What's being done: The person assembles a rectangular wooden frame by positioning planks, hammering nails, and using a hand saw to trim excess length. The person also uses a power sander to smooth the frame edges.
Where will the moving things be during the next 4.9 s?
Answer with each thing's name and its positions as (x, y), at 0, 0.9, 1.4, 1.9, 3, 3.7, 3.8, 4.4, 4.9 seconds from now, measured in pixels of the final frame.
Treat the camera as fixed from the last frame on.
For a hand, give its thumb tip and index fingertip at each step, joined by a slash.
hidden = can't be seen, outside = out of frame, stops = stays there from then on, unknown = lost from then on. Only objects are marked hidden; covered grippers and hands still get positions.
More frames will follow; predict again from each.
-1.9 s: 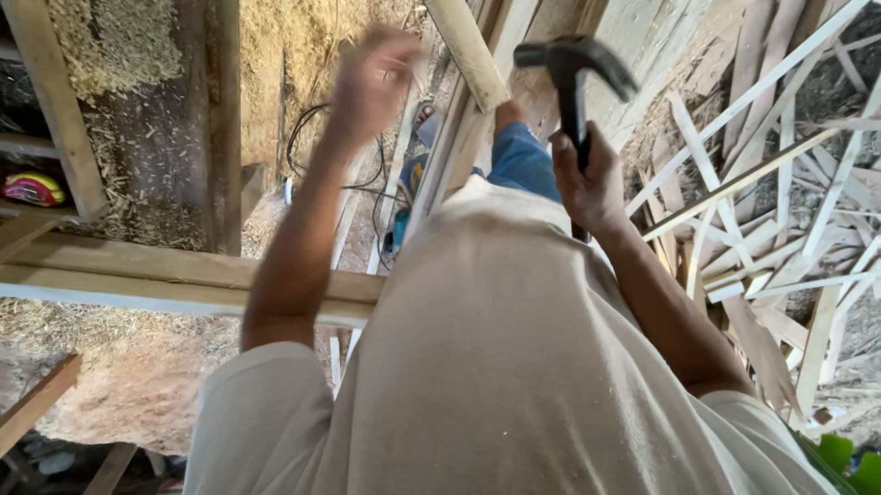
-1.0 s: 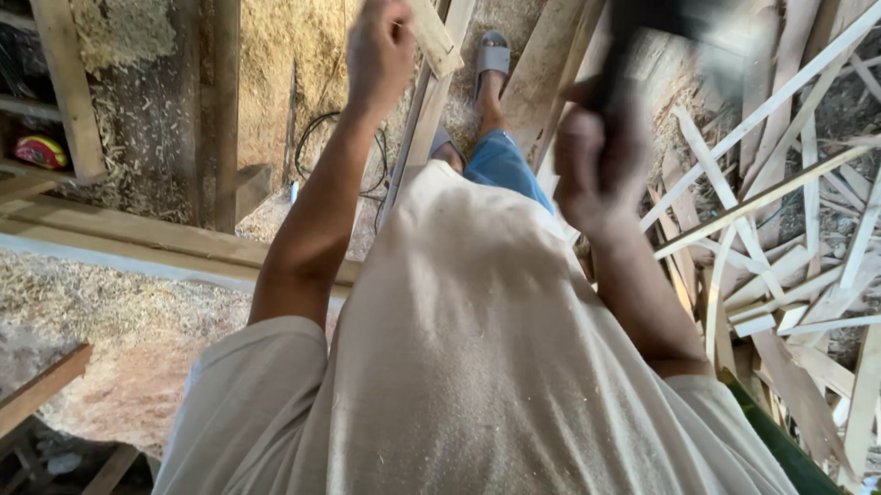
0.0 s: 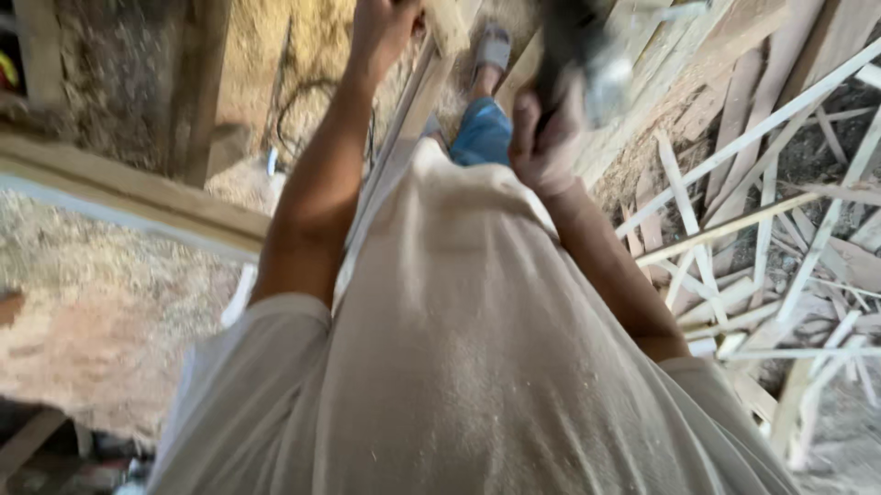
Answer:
black claw hammer: (562, 62) (121, 69) (90, 74) outside hidden hidden hidden hidden outside
metal try square with black handle: (674, 14) (674, 14) (674, 14) outside outside outside outside outside outside
long thin wooden strip: (443, 21) outside stops
left hand: outside outside (193, 71)/(162, 57) outside outside outside outside outside outside
right hand: (524, 96)/(527, 87) (610, 41)/(601, 54) (664, 21)/(642, 23) outside outside outside outside outside outside

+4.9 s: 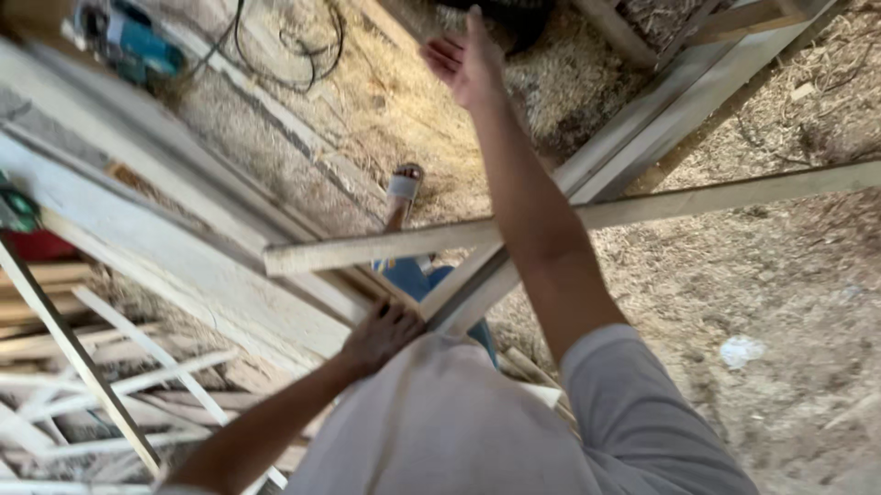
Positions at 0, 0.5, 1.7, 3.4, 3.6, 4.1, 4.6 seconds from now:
black claw hammer: (496, 8) outside (519, 195) (713, 260) (698, 246) (687, 238) (676, 230)
long thin wooden strip: (619, 210) (619, 210) (619, 210) (570, 220) (575, 218) (564, 211) (553, 204)
left hand: (406, 340)/(420, 321) (405, 344)/(418, 322) (411, 346)/(409, 324) (415, 347)/(424, 332) (415, 345)/(425, 328) (412, 344)/(423, 328) (408, 366)/(417, 340)
right hand: outside/(437, 16) outside/(457, 6) (510, 205)/(532, 212) (745, 217)/(722, 220) (728, 213)/(704, 216) unknown

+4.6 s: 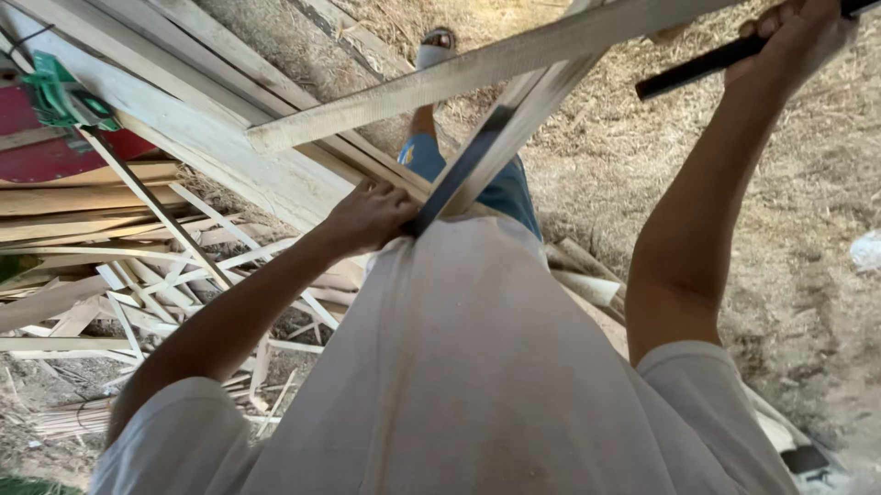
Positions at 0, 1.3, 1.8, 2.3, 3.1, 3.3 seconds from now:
black claw hammer: (757, 45) (846, 2) outside (839, 24) (822, 85) (662, 130)
metal try square with black handle: (461, 168) outside outside hidden hidden hidden
long thin wooden strip: (578, 34) (701, 18) (715, 11) (648, 31) (629, 3) outside
right hand: outside outside/(818, 4) outside outside (797, 62)/(794, 40) (639, 141)/(642, 140)

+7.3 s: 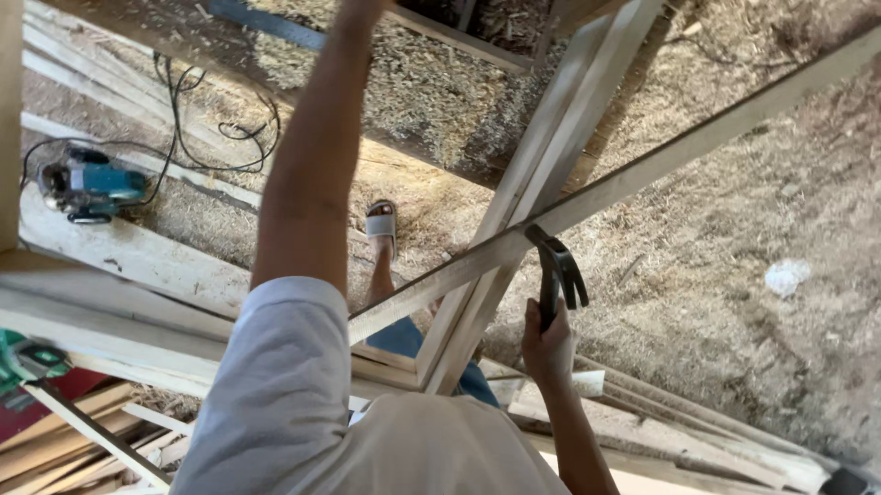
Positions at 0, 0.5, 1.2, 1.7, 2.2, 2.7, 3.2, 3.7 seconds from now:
black claw hammer: (549, 289) (548, 292) (580, 276) (580, 286) (751, 453) outside (756, 385) (536, 237)
long thin wooden strip: (592, 199) (592, 199) (523, 209) (523, 212) (504, 215) (483, 215) (475, 220) (479, 208)
right hand: (529, 304)/(539, 306) (528, 303)/(536, 308) (566, 308)/(567, 311) (588, 352)/(599, 343) (655, 460)/(645, 436) outside/(697, 453) (660, 411)/(647, 376) (540, 287)/(551, 283)

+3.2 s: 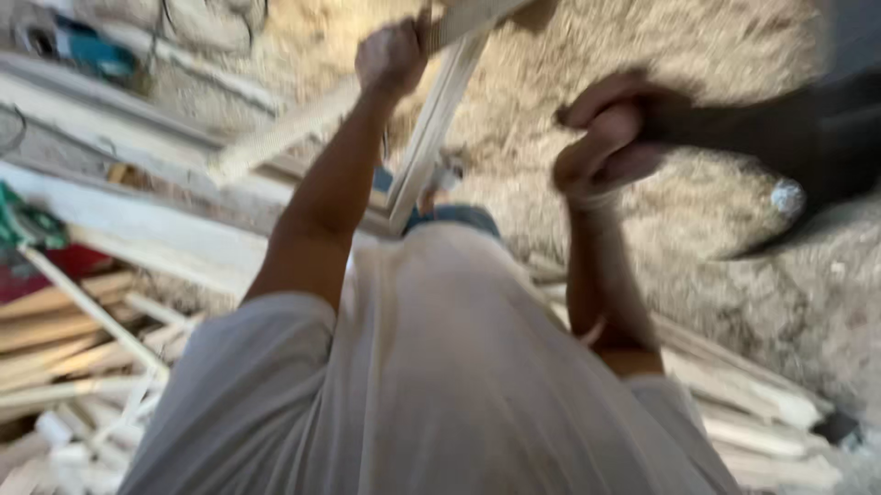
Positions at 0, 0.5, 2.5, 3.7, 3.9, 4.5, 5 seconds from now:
black claw hammer: (716, 127) (513, 55) outside stops
long thin wooden strip: (447, 28) (451, 13) outside (473, 66) (473, 66) (526, 8) outside
hand saw with yellow handle: hidden hidden hidden (494, 169) (511, 153) (475, 137) (507, 60)
right hand: (601, 107)/(594, 89) (507, 79)/(521, 85) (416, 15)/(416, 25) (457, 248)/(484, 230) (483, 222)/(500, 200) (449, 206)/(472, 184) (471, 141)/(494, 120)

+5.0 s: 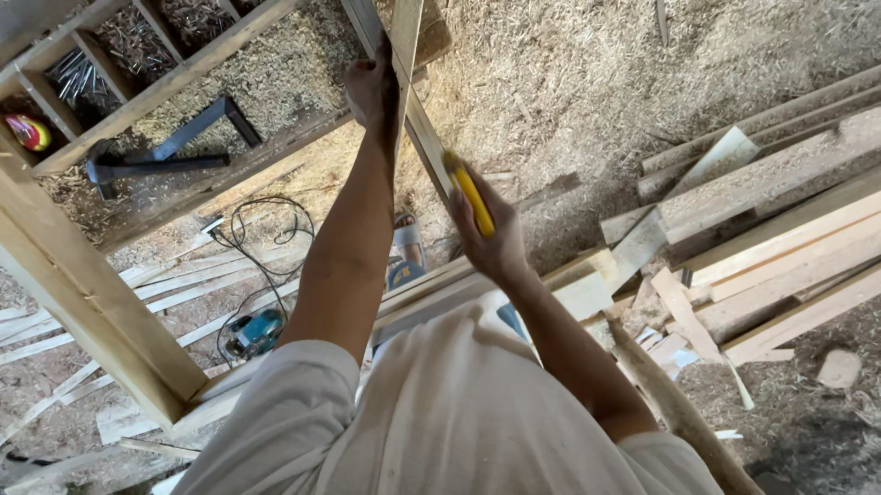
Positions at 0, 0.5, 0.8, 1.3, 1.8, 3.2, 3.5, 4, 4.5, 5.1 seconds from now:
long thin wooden strip: (405, 62) (406, 58) (406, 81) (410, 135) (415, 80) (401, 138) (400, 128) (399, 132) (404, 128) (401, 136)
hand saw with yellow handle: (424, 121) (397, 68) (435, 147) (494, 157) (457, 138) (417, 92) (440, 126) (450, 156) (465, 189) (472, 188)
left hand: (386, 20)/(382, 73) (376, 24)/(390, 68) (370, 41)/(389, 72) (383, 35)/(390, 48) (408, 39)/(395, 41) (367, 46)/(393, 77) (364, 44)/(389, 74) (365, 54)/(387, 90) (372, 56)/(391, 81) (375, 61)/(389, 75)
right hand: (458, 193)/(460, 161) (418, 119)/(424, 95) (454, 198)/(459, 163) (482, 216)/(496, 166) (451, 183)/(462, 138) (415, 134)/(430, 101) (441, 175)/(458, 133) (445, 193)/(459, 154) (477, 238)/(491, 200) (485, 245)/(499, 203)

